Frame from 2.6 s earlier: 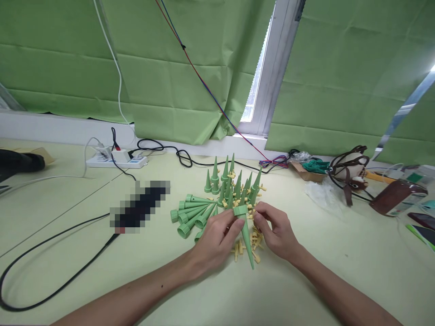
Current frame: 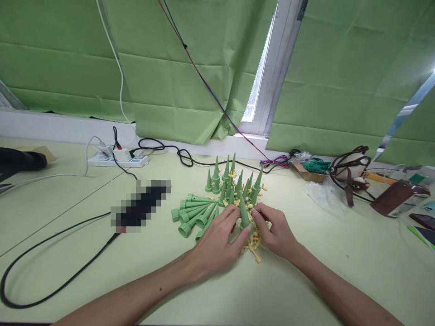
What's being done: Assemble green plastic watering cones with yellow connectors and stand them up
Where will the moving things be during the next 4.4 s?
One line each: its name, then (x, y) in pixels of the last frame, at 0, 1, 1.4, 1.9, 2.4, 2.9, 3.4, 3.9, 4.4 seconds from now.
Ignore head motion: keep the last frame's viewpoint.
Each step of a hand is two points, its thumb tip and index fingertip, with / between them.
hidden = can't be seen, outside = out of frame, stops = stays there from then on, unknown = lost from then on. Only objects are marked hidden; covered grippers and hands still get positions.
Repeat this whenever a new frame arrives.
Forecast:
green plastic watering cone: (245, 216) (243, 213) (248, 221) (249, 228) (251, 225) (250, 217) (245, 220) (247, 218) (248, 222)
yellow plastic connector: (252, 220) (250, 209) (251, 209) (253, 214) hidden hidden hidden (253, 222) (253, 217)
left hand: (248, 225)/(240, 234) (241, 219)/(246, 211) (243, 209)/(236, 234) (249, 221)/(234, 231) (242, 228)/(251, 225) (241, 220)/(240, 224) (245, 214)/(235, 233) (250, 225)/(239, 231) (244, 226)/(257, 217)

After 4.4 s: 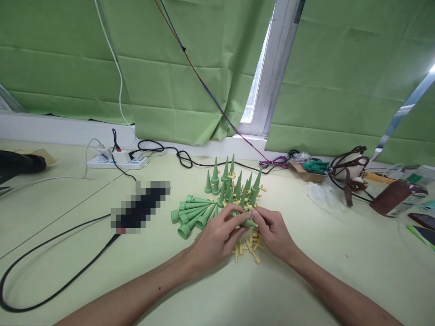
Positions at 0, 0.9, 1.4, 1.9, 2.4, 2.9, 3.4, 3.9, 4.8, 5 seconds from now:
yellow plastic connector: (252, 218) (252, 211) hidden hidden hidden (251, 222) (251, 215) (251, 208) (252, 216) (251, 217)
left hand: (243, 227)/(256, 218) (249, 220)/(239, 227) (252, 232)/(245, 218) (238, 228)/(251, 223) (240, 212)/(237, 225) (251, 229)/(241, 229) (244, 234)/(249, 230) (242, 221)/(241, 210) (249, 228)/(243, 218) (244, 229)/(248, 223)
right hand: (252, 211)/(262, 228) (254, 211)/(255, 223) (256, 211)/(263, 230) (252, 211)/(261, 230) (256, 208)/(260, 223) (251, 212)/(259, 229) (249, 213)/(261, 232) (254, 206)/(261, 224) (253, 211)/(259, 230) (253, 210)/(260, 233)

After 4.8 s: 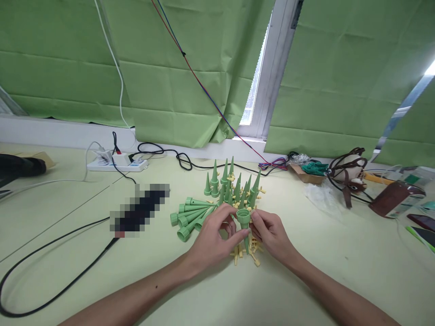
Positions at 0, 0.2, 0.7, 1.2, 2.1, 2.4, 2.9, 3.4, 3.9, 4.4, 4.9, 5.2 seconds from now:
green plastic watering cone: (244, 225) (246, 224) (245, 222) (242, 217) (244, 220) (250, 219) (248, 231) (251, 229) (250, 218) (242, 216) stops
left hand: (248, 230)/(243, 220) (243, 231)/(247, 225) (237, 224)/(237, 221) (248, 223)/(242, 226) (241, 225)/(246, 217) (242, 216)/(238, 227) (249, 226)/(241, 224) (244, 232)/(253, 224) (238, 215)/(238, 227) (247, 226)/(243, 224) (247, 231)/(243, 221) (243, 224)/(244, 219)

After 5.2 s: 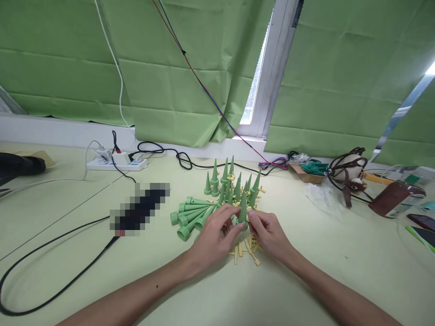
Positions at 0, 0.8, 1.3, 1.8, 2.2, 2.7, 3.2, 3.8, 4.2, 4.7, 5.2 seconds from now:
green plastic watering cone: (243, 216) (240, 218) (240, 218) (240, 218) (240, 217) (239, 216) (239, 216) (238, 215) (230, 210) (229, 207) (222, 215)
yellow plastic connector: (249, 222) (243, 231) (242, 232) (242, 233) (243, 232) (242, 230) (242, 230) (243, 228) (237, 225) stops
left hand: (243, 223)/(244, 219) (242, 216)/(235, 238) (242, 217)/(236, 240) (243, 217)/(237, 240) (242, 216)/(237, 236) (245, 218)/(237, 232) (244, 217)/(236, 232) (244, 215)/(235, 225) (235, 218)/(233, 220) (230, 218)/(230, 219) (244, 233)/(243, 239)
right hand: (249, 212)/(256, 232) (240, 233)/(254, 242) (240, 233)/(251, 243) (241, 235)/(251, 244) (240, 232)/(252, 243) (240, 230)/(252, 244) (240, 231)/(252, 245) (240, 229)/(253, 241) (241, 225)/(258, 233) (244, 221)/(257, 231) (245, 252)/(252, 246)

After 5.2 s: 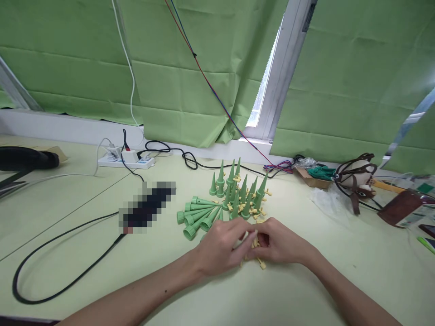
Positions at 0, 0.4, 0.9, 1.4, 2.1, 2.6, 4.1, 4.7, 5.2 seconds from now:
yellow plastic connector: (256, 241) (255, 240) (253, 238) (253, 234) (254, 229) (255, 227) (255, 231) (256, 230) (248, 218)
left hand: (252, 234)/(251, 240) (259, 254)/(251, 263) (253, 265)/(246, 267) (250, 255)/(246, 254) (247, 253)/(244, 257) (246, 249)/(246, 254) (247, 240)/(245, 244) (243, 226)/(245, 230) (245, 220)/(247, 223)
right hand: (251, 254)/(258, 248) (259, 249)/(255, 250) (258, 243)/(252, 247) (258, 238)/(251, 242) (253, 233)/(251, 235) (253, 229)/(252, 233) (259, 227)/(260, 235) (259, 232)/(260, 237) (253, 222)/(250, 227)

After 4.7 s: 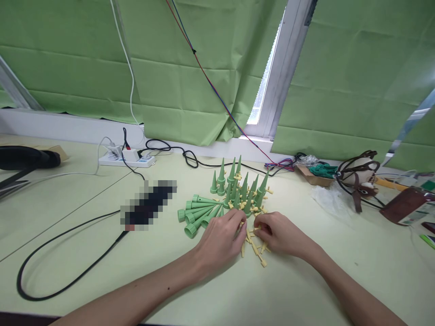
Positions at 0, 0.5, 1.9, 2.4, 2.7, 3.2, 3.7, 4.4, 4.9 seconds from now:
yellow plastic connector: (257, 228) (248, 217) (250, 217) (254, 211) (254, 210) (253, 211) (251, 212) (249, 215) (250, 216)
left hand: (244, 224)/(246, 228) (246, 218)/(248, 221) (243, 211)/(241, 222) (240, 213)/(238, 203) (240, 220)/(238, 222) (240, 225)/(239, 228) (241, 211)/(242, 215) (244, 214)/(245, 219) (244, 216)/(246, 220)
right hand: (259, 230)/(260, 235) (254, 220)/(251, 225) (255, 220)/(252, 219) (258, 213)/(255, 213) (258, 213)/(254, 213) (257, 213)/(253, 214) (256, 214)/(253, 215) (254, 216)/(250, 217) (254, 217)/(249, 219)

